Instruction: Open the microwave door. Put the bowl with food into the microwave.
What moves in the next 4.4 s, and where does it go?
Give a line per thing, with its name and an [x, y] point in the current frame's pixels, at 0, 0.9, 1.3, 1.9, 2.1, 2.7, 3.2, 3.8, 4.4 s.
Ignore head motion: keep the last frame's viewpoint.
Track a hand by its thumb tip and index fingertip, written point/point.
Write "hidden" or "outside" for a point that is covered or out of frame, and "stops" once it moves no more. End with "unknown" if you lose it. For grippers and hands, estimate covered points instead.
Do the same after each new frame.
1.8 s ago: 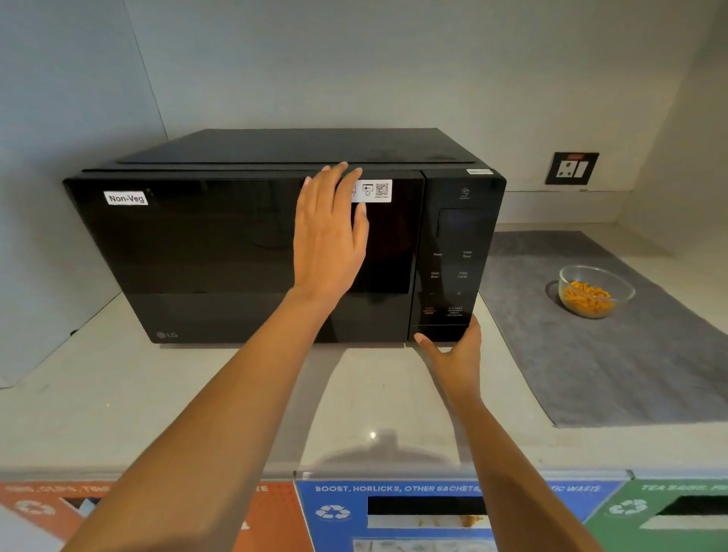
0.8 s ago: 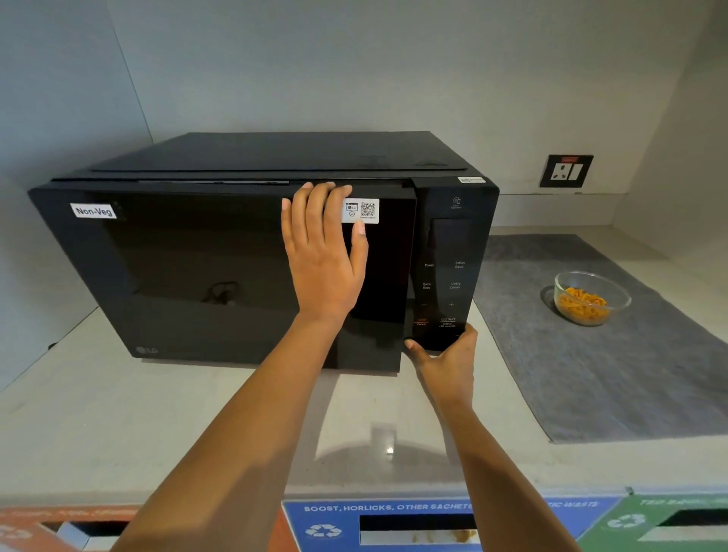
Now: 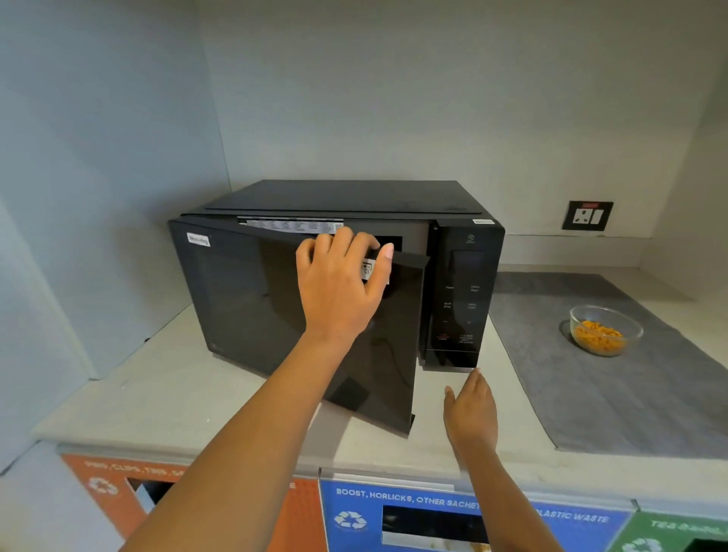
black microwave door: [293, 319] [150, 409] [76, 385] [85, 378] [75, 381] [121, 365] stops
glass bowl with orange food: [603, 331] [603, 331] [603, 331] [603, 331] [603, 331] [603, 331] [603, 331] [599, 332] [582, 317]
left hand: [383, 240]/[370, 252] [124, 277]/[126, 274] [90, 306]/[93, 288] [108, 296]/[78, 253] [142, 299]/[100, 241] [336, 295]/[339, 292] [561, 332]/[569, 333] [584, 315]/[578, 314] [564, 303]/[562, 288]
right hand: [447, 386]/[477, 369] [445, 391]/[465, 373] [443, 391]/[463, 375] [444, 391]/[463, 376] [445, 391]/[463, 375] [511, 355]/[513, 346] [639, 326]/[652, 326] [626, 319]/[613, 317] [609, 308]/[608, 297]

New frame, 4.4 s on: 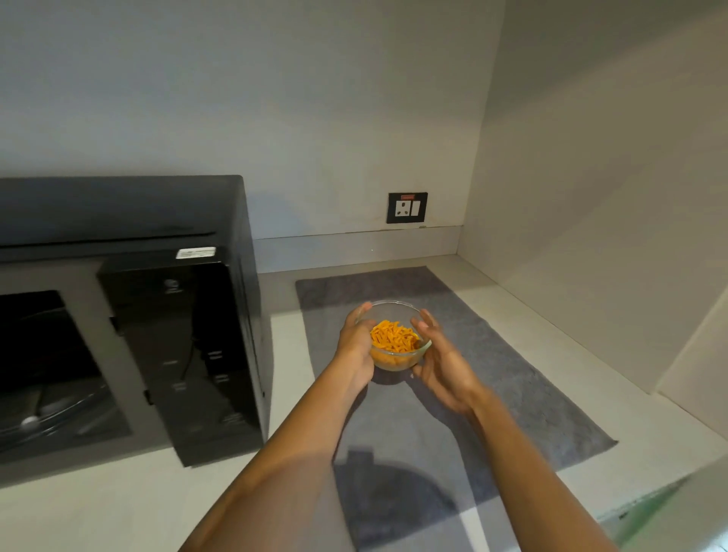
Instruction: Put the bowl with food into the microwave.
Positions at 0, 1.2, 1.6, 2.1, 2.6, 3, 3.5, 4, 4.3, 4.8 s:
glass bowl with orange food: [394, 337] outside outside outside [11, 336] [34, 335] stops
left hand: [373, 325]/[372, 304] outside outside outside outside [10, 363]/[7, 315] [11, 369]/[11, 319] [14, 371]/[18, 321] [11, 373]/[18, 326] outside/[10, 331]
right hand: [415, 327]/[417, 309] outside/[57, 466] outside outside [14, 360]/[26, 316] [26, 358]/[48, 316] [24, 362]/[51, 318] [23, 363]/[58, 318] stops

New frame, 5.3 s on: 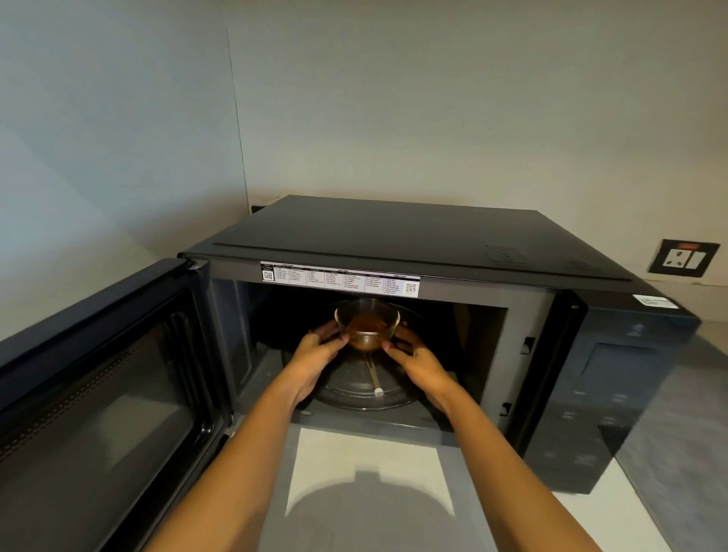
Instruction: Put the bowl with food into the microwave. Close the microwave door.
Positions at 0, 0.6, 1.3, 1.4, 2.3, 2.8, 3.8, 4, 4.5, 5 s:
black microwave door: [102, 415] [102, 415] outside outside [327, 548] [351, 464] [354, 390] stops
left hand: [347, 341]/[343, 322] [262, 336]/[270, 312] outside outside [309, 379]/[295, 377] [406, 326]/[368, 293] [455, 330]/[379, 276] [459, 337]/[378, 279] [460, 332]/[377, 282] [457, 331]/[377, 279]
right hand: [383, 347]/[389, 328] [432, 430]/[427, 410] outside/[514, 529] outside/[514, 529] outside/[512, 525] [512, 544]/[524, 501] [508, 526]/[527, 485] stops

